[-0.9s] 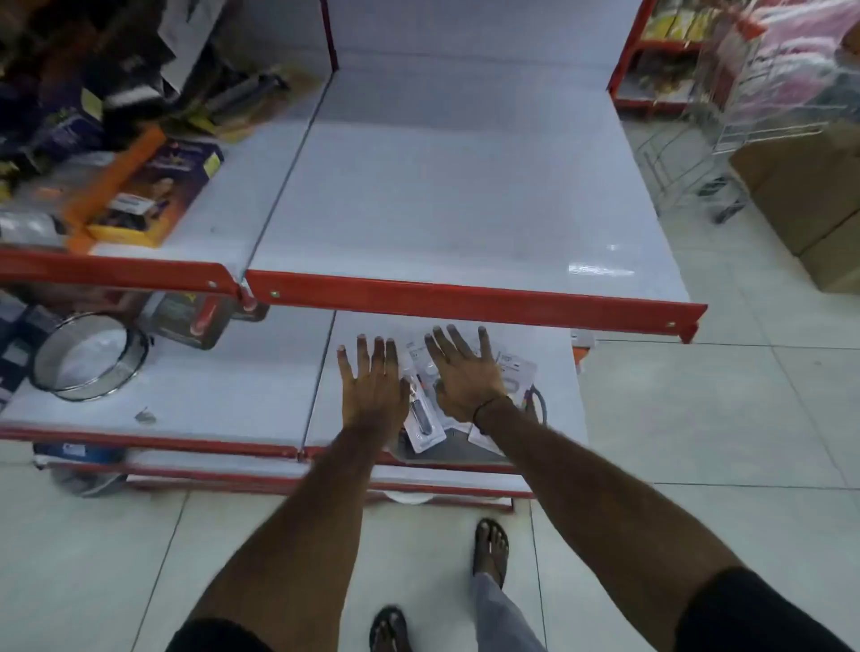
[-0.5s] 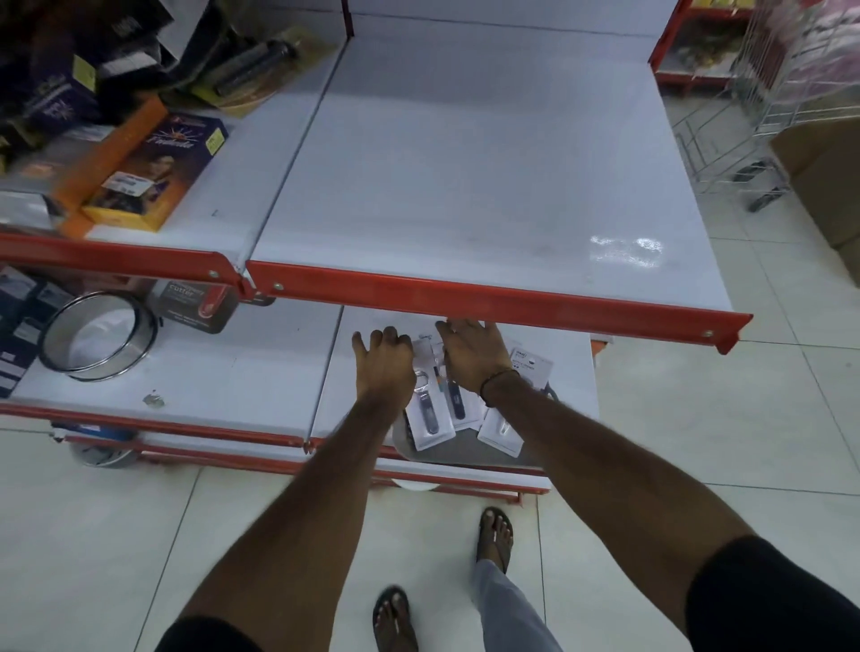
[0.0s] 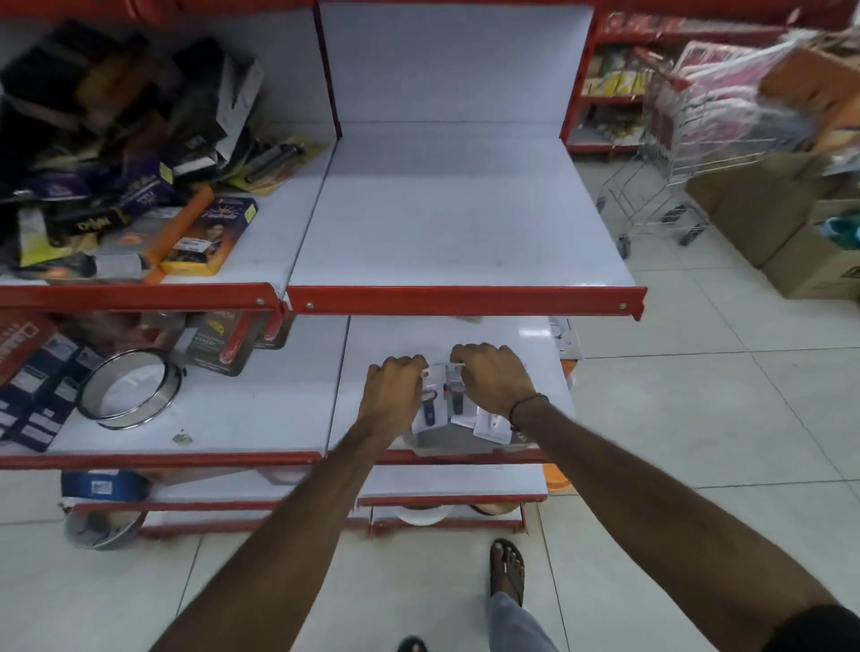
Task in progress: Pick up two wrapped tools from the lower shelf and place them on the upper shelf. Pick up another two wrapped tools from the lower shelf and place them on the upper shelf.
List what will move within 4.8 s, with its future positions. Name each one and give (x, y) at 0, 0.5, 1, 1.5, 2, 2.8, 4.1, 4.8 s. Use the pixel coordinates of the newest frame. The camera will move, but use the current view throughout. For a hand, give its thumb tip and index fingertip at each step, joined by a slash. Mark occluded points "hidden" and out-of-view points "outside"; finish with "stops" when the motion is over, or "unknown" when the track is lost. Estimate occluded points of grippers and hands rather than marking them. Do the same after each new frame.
dark-handled opener in blister pack: (429, 401) (380, 299) (371, 216) (379, 255) (377, 253) stops
dark-handled opener in blister pack: (458, 394) (461, 303) (444, 210) (432, 255) stops
white-handled opener in blister pack: hidden (473, 390) (473, 390) (473, 390) (473, 390) (473, 390) (481, 340) (487, 225)
white-handled opener in blister pack: (494, 422) (494, 422) (494, 422) (494, 422) (494, 422) (494, 422) (544, 337) (557, 217)
left hand: (413, 374)/(420, 365) (362, 215)/(378, 205) (350, 156)/(360, 161) (360, 217)/(373, 205) (394, 244)/(396, 211) (476, 395)/(470, 357) (470, 289)/(482, 271) (470, 180)/(483, 176)
right hand: (469, 367)/(456, 357) (474, 243)/(453, 228) (460, 150)/(441, 145) (441, 211)/(425, 209) (445, 242)/(443, 220) (505, 377)/(517, 349) (558, 286)/(545, 272) (567, 171)/(550, 163)

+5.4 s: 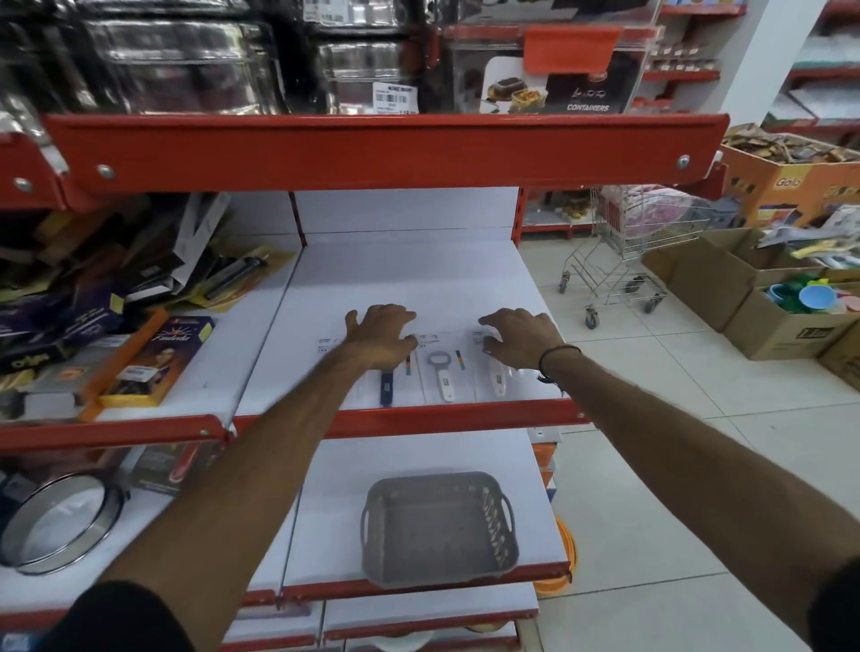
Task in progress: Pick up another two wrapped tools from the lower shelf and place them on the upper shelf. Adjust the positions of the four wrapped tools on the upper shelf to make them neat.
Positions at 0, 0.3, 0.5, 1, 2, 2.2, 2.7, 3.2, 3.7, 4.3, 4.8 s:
dark-handled opener in blister pack: (328, 350) (339, 374) (335, 375) (335, 378) (331, 393) stops
white-handled opener in blister pack: (442, 370) (438, 371) (438, 392) (438, 392) (436, 370) (430, 370) stops
white-handled opener in blister pack: (497, 370) (496, 388) (496, 388) (496, 388) (496, 388) (496, 388) (496, 388) (496, 388) (496, 388) (492, 368) (488, 371)
left hand: (409, 339)/(406, 313) (335, 390)/(338, 342) (329, 402)/(333, 355) (327, 402)/(331, 363) (379, 397)/(377, 371) (378, 397)/(378, 371) (382, 395)/(378, 373) (387, 400)/(377, 374) (388, 401)/(378, 374) (409, 400)/(410, 359) (414, 402)/(409, 363)
right hand: (484, 341)/(481, 321) (416, 384)/(412, 336) (399, 402)/(396, 356) (391, 401)/(384, 359) (437, 393)/(429, 356) (429, 394)/(422, 357) (428, 394)/(421, 357) (430, 397)/(423, 356) (431, 396)/(424, 359) (495, 389)/(482, 340) (493, 391)/(476, 345)

